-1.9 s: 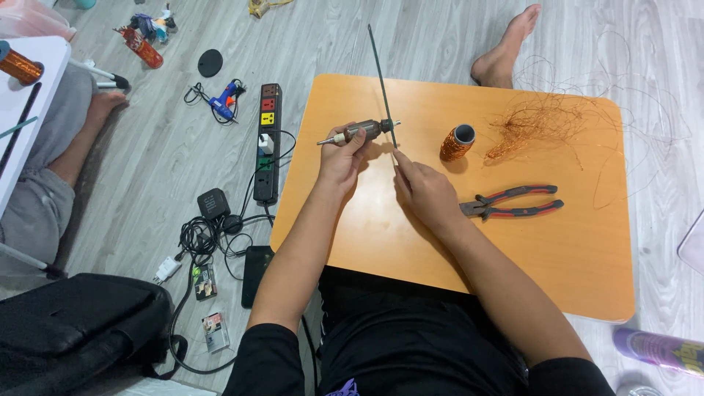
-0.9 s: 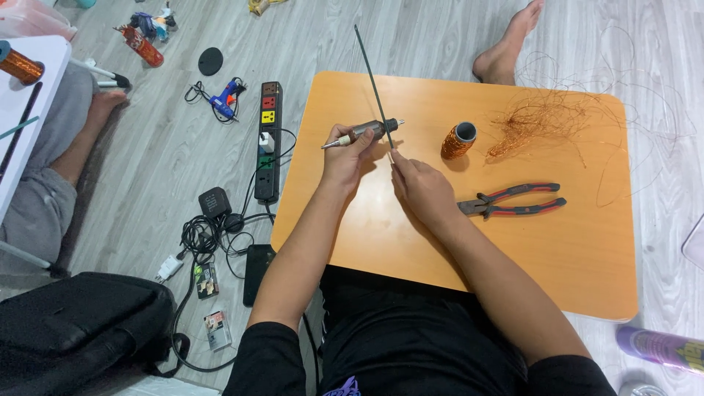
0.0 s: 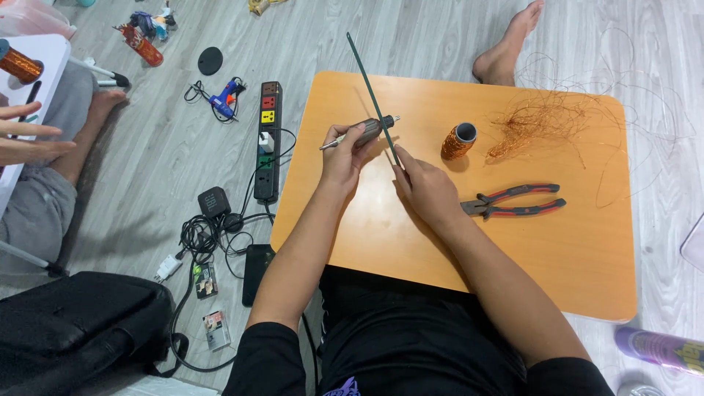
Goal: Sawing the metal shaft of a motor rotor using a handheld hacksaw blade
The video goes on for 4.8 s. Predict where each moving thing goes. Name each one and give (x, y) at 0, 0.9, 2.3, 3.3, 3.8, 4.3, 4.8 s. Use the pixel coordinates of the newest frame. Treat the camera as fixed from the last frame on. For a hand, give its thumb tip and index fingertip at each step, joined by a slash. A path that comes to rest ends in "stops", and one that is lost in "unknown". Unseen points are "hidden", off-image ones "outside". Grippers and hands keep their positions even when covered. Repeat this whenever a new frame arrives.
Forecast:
green hacksaw blade: (373, 99) (375, 101) (381, 127) (525, 57) (415, 94) (409, 100) (411, 107)
motor rotor with metal shaft: (364, 132) (344, 122) hidden hidden hidden hidden hidden
left hand: (363, 123)/(353, 130) (335, 113)/(332, 114) (172, 140)/(179, 141) (447, 155)/(439, 127) (456, 160)/(451, 130) stops
right hand: (394, 169)/(393, 149) (408, 170)/(399, 146) (401, 178)/(389, 162) (503, 123)/(513, 107) (473, 132)/(479, 113) (473, 132)/(482, 114) (478, 129)/(490, 107)

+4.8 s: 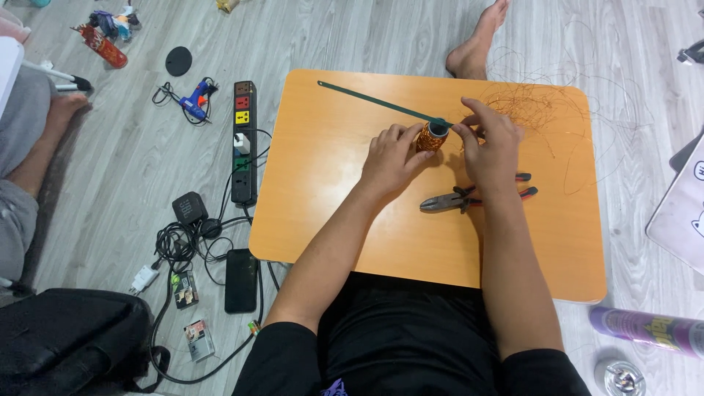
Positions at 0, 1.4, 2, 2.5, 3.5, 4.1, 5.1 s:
green hacksaw blade: (385, 103) (378, 88) (373, 94) (365, 102) (412, 119) (407, 120) (400, 129)
left hand: (431, 153)/(423, 127) (431, 157)/(422, 130) (393, 126)/(398, 115) (375, 121)/(387, 112) (362, 120)/(373, 98) (384, 125)/(389, 101) (383, 127)/(385, 96)
right hand: (451, 124)/(462, 102) (460, 117)/(457, 104) (450, 122)/(447, 114) (437, 126)/(435, 118) (487, 132)/(482, 133) (485, 133)/(480, 133) (488, 137)/(477, 133)

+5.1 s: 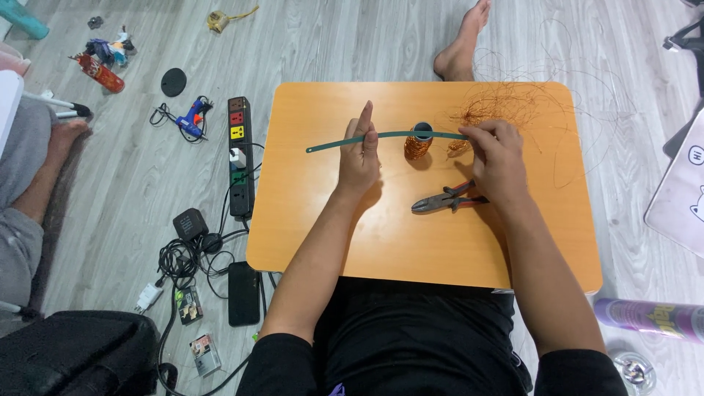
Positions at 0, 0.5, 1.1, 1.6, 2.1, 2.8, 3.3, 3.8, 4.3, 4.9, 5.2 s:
green hacksaw blade: (387, 134) (385, 138) (390, 111) (375, 130) (382, 135) (380, 131) (376, 133) (376, 136) (384, 95) (377, 129) (367, 130)
left hand: (370, 133)/(370, 103) (371, 136)/(372, 102) (390, 134)/(389, 115) (384, 134)/(395, 117) (396, 135)/(398, 161) (370, 126)/(396, 136) (367, 128)/(390, 142) (365, 125)/(390, 146) (371, 140)/(395, 128) (367, 126)/(391, 139) (366, 127)/(383, 145)
right hand: (475, 136)/(462, 133) (465, 138)/(464, 140) (471, 133)/(470, 140) (456, 141)/(455, 149) (463, 138)/(461, 144) (467, 132)/(471, 123) (465, 135)/(467, 135) (470, 134)/(468, 137) (481, 130)/(475, 132) (468, 135)/(466, 138) (462, 138)/(458, 138)

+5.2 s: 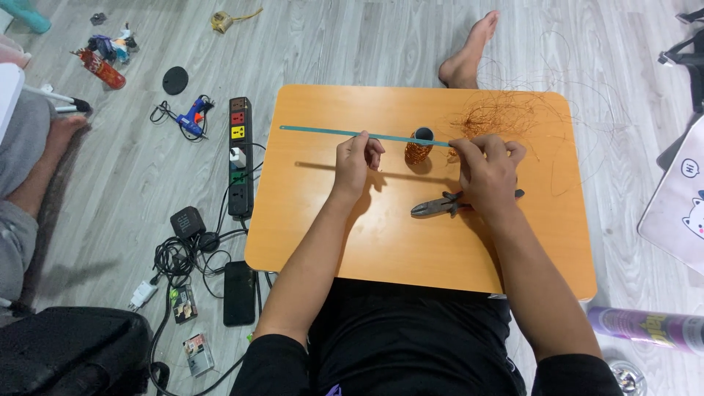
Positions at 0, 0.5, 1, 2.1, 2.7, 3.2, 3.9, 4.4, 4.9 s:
green hacksaw blade: (367, 134) (436, 52) (441, 50) (377, 97) (371, 106) (363, 124) stops
motor rotor with metal shaft: hidden outside (32, 196) (318, 120) (306, 119) stops
left hand: (366, 131)/(383, 150) (137, 159)/(167, 144) outside/(20, 183) (304, 120)/(314, 112) (295, 121)/(307, 121) (292, 124)/(309, 127) stops
right hand: (461, 145)/(457, 145) (491, 135)/(489, 130) (491, 131)/(489, 127) (459, 151)/(456, 149) (455, 153)/(451, 153) (449, 156)/(445, 155) (448, 156)/(445, 155) (449, 157)/(445, 154) (444, 159)/(440, 157)

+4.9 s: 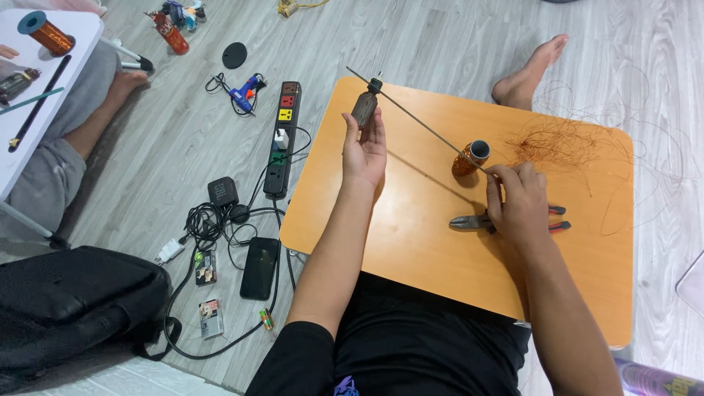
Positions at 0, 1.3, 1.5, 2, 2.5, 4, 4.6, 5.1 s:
green hacksaw blade: (417, 120) (488, 86) (486, 87) (471, 89) (467, 92) stops
motor rotor with metal shaft: (363, 110) (406, 124) (406, 124) (407, 125) (408, 126) (385, 137) (377, 136) (392, 133)
left hand: (343, 113)/(363, 115) (402, 140)/(391, 112) (404, 142)/(391, 115) (406, 143)/(391, 116) (414, 143)/(394, 104) (378, 127)/(398, 129) (368, 125)/(388, 129) (398, 144)/(400, 132)
right hand: (492, 174)/(488, 171) (527, 171)/(527, 165) (526, 171)/(527, 166) (523, 172)/(521, 169) (523, 170)/(521, 169) (531, 172)/(530, 167) stops

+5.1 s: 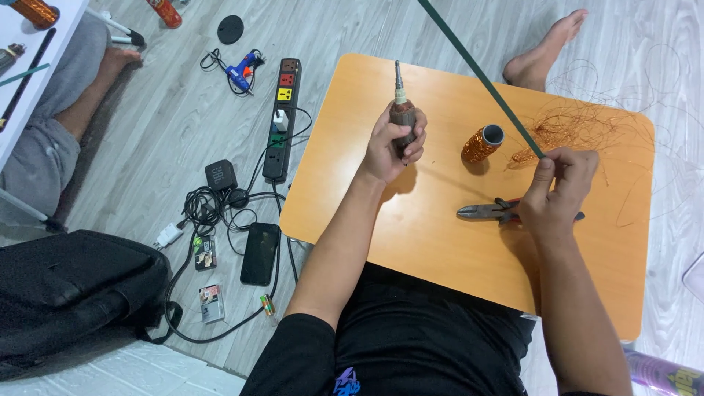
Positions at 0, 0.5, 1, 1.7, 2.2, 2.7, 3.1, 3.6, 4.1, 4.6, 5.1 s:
green hacksaw blade: (479, 73) (429, 86) (426, 87) (432, 118) (439, 108) (432, 99) (433, 85) (442, 86) (441, 82) (433, 81) (432, 82)
motor rotor with metal shaft: (401, 117) (434, 125) (428, 136) (418, 154) (422, 154) stops
left hand: (408, 129)/(410, 115) (443, 142)/(439, 119) (432, 154)/(428, 126) (426, 160)/(422, 143) (425, 146)/(413, 151) (424, 147)/(414, 149) (422, 152)/(414, 149) (423, 153)/(414, 149) (424, 147)/(415, 148) stops
right hand: (549, 161)/(547, 156) (512, 163)/(511, 160) (461, 172)/(472, 174) (435, 182)/(447, 198) (432, 182)/(442, 196) (428, 177)/(439, 191) (430, 163)/(436, 178) (432, 162)/(438, 174) (433, 153)/(440, 166) stops

